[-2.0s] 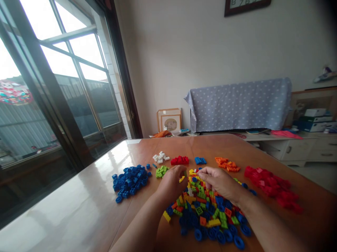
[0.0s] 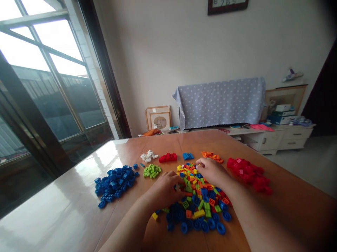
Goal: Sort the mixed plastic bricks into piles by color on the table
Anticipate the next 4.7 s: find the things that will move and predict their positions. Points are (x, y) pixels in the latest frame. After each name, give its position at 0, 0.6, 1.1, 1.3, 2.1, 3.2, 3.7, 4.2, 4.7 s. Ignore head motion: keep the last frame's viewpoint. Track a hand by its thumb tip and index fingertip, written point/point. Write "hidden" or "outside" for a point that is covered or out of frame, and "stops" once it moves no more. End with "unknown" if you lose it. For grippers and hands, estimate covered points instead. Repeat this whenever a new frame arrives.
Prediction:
left hand: (183, 195)/(185, 187) (175, 190)/(178, 187) (185, 200)/(184, 199) (184, 200)/(184, 199) (175, 185)/(178, 184) (173, 177)/(175, 175) (179, 172)/(178, 171) (180, 173)/(177, 174) (180, 169)/(178, 174)
right hand: (198, 167)/(196, 166) (193, 182)/(191, 183) (195, 181)/(192, 180) (194, 177)/(192, 178) (185, 174)/(185, 165) (188, 178)/(186, 177) (181, 169)/(181, 167) (178, 170)/(179, 169) (177, 172)/(176, 171)

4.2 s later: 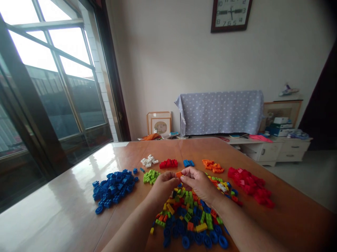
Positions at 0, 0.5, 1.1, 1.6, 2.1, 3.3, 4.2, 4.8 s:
small orange brick: (179, 174) (179, 174) (185, 168) (218, 161) hidden hidden hidden hidden
left hand: (182, 180)/(179, 182) (183, 176)/(180, 182) (180, 173)/(177, 180) (174, 171)/(172, 177) (177, 174)/(174, 176) (173, 169)/(172, 173) stops
right hand: (180, 177)/(181, 176) (179, 179)/(178, 178) (188, 171)/(188, 171) (216, 165)/(219, 163) (204, 162)/(205, 164) (212, 167)/(213, 165) (196, 177)/(190, 172) (213, 174)/(213, 178)

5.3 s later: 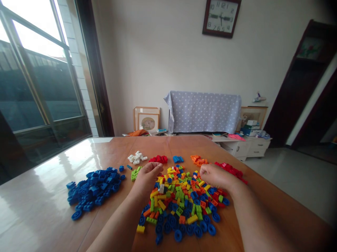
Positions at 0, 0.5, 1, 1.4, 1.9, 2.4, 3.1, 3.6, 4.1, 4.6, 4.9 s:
left hand: (165, 164)/(162, 168) (166, 166)/(164, 171) (168, 167)/(166, 172) (168, 167)/(166, 173) (172, 171)/(169, 177) (176, 183)/(176, 182) (170, 184)/(171, 183) (171, 182)/(170, 185) (170, 184)/(171, 186) (172, 179)/(172, 177) (177, 179)/(174, 177)
right hand: (202, 177)/(203, 179) (207, 187)/(202, 183) (197, 179)/(194, 176) (193, 186)/(190, 181) (194, 184)/(191, 181) (181, 175)/(180, 173) (182, 168)/(183, 173) (175, 179)/(176, 181) (176, 178)/(177, 182) (175, 176)/(175, 177) (175, 175)/(175, 177)

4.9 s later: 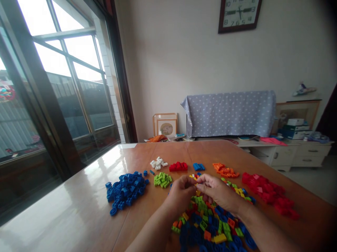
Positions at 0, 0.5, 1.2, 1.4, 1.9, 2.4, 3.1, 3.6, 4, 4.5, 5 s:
small yellow brick: (194, 184) (196, 187) (196, 185) (196, 183) (181, 172) (175, 170) (176, 170) (171, 167) (173, 169) (174, 170) (178, 173)
left hand: (200, 188)/(196, 186) (204, 194)/(196, 189) (202, 188)/(196, 189) (201, 186)/(196, 188) (185, 174)/(180, 174) (179, 171)/(174, 174) (179, 171)/(175, 173) (174, 168)/(171, 169) (175, 169)/(172, 171) (176, 171)/(174, 173) (180, 175)/(178, 176)
right hand: (197, 185)/(197, 186) (198, 185)/(199, 188) (198, 183)/(199, 186) (198, 182)/(199, 186) (210, 172)/(207, 172) (202, 185)/(200, 183) (209, 176)/(207, 179) (203, 176)/(199, 173) (186, 178)/(184, 176) (193, 184)/(190, 183) (199, 183)/(194, 177)

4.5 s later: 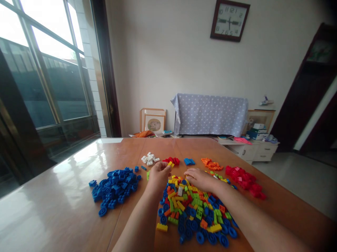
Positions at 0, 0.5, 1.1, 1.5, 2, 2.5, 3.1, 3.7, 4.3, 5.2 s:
small yellow brick: (171, 165) (174, 167) (174, 169) (172, 167) (173, 168) (175, 168) (186, 178) (187, 180) (187, 168) (182, 173)
left hand: (173, 165)/(170, 167) (177, 169)/(174, 171) (176, 170)/(174, 171) (176, 169)/(173, 169) (175, 169)/(173, 170) (178, 169)/(175, 170) (186, 179)/(182, 179) (187, 182)/(182, 180) (174, 163)/(169, 168) (169, 162)/(166, 166)
right hand: (187, 177)/(183, 177) (193, 176)/(187, 171) (185, 205)/(184, 206) outside/(177, 247) (180, 244)/(181, 236) (186, 215)/(186, 212) (194, 185)/(188, 172) (189, 185)/(185, 182) (189, 171)/(190, 171) (187, 169)/(187, 169)

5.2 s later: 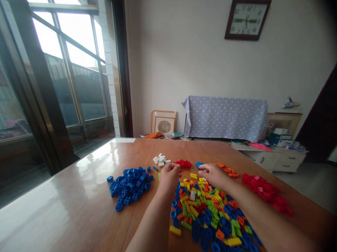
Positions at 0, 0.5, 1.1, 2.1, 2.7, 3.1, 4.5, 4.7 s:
left hand: (182, 164)/(179, 168) (185, 165)/(180, 168) (170, 153)/(167, 154) (153, 164)/(151, 163) (121, 185)/(115, 184) (113, 207)/(110, 198) (208, 239)/(193, 210) (208, 239)/(193, 210)
right hand: (199, 172)/(199, 173) (226, 168)/(229, 179) (227, 168)/(230, 179) (227, 168)/(230, 178) (224, 172)/(228, 181) (227, 172)/(230, 180) (219, 217)/(211, 199) (229, 209)/(222, 196)

